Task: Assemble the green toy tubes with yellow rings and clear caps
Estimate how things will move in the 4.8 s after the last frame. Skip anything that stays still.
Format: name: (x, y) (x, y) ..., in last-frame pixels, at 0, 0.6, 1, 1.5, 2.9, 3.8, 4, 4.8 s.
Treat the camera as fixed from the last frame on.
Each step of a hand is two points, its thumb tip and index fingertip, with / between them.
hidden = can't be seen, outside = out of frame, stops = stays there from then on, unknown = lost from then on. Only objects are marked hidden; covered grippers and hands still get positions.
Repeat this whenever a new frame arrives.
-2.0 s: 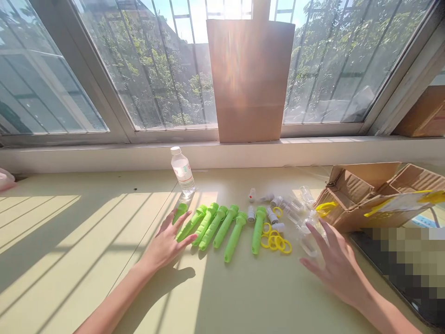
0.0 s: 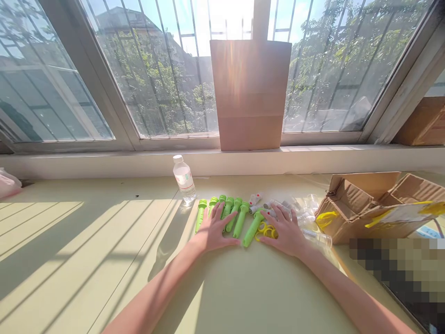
green toy tube: (252, 229) (253, 223) (250, 217) (252, 213) (252, 206) stops
green toy tube: (226, 211) (228, 205) (228, 202) (226, 204) (228, 201) stops
green toy tube: (233, 215) (236, 207) (235, 202) stops
green toy tube: (240, 221) (242, 215) (242, 208) (242, 205) stops
left hand: (241, 245)/(237, 213) (250, 242)/(250, 216) (246, 219)/(246, 214) (249, 220)/(247, 219) (246, 213)/(241, 209) (242, 212)/(242, 206) (244, 214)/(244, 210) (245, 215)/(245, 209)
right hand: (260, 236)/(261, 212) (252, 236)/(251, 213) (248, 226)/(249, 210) (266, 220)/(260, 210) (267, 207)/(265, 209) (267, 206)/(265, 204) stops

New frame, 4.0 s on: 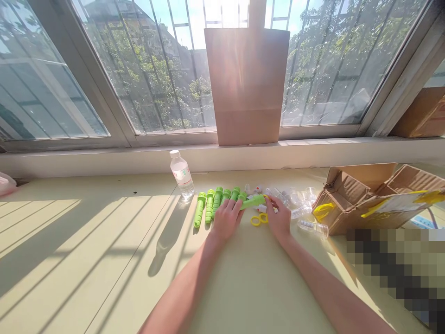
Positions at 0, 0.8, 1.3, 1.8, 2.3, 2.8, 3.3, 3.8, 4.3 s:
right hand: (267, 199)/(265, 198) (266, 200)/(262, 197) (257, 204)/(264, 200) stops

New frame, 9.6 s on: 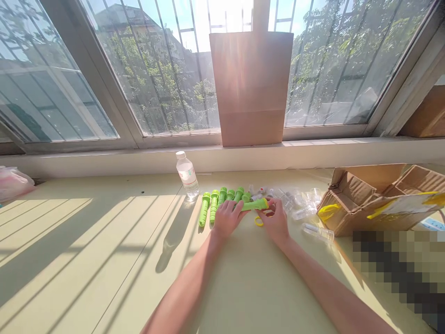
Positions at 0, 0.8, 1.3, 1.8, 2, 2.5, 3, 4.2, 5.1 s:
left hand: (247, 210)/(242, 203) (246, 211)/(242, 206) (244, 208)/(242, 205) (247, 209)/(242, 204) (247, 210)/(243, 204) (247, 211)/(241, 206) (244, 209)/(242, 206) (246, 211)/(241, 212) (249, 213)/(241, 212)

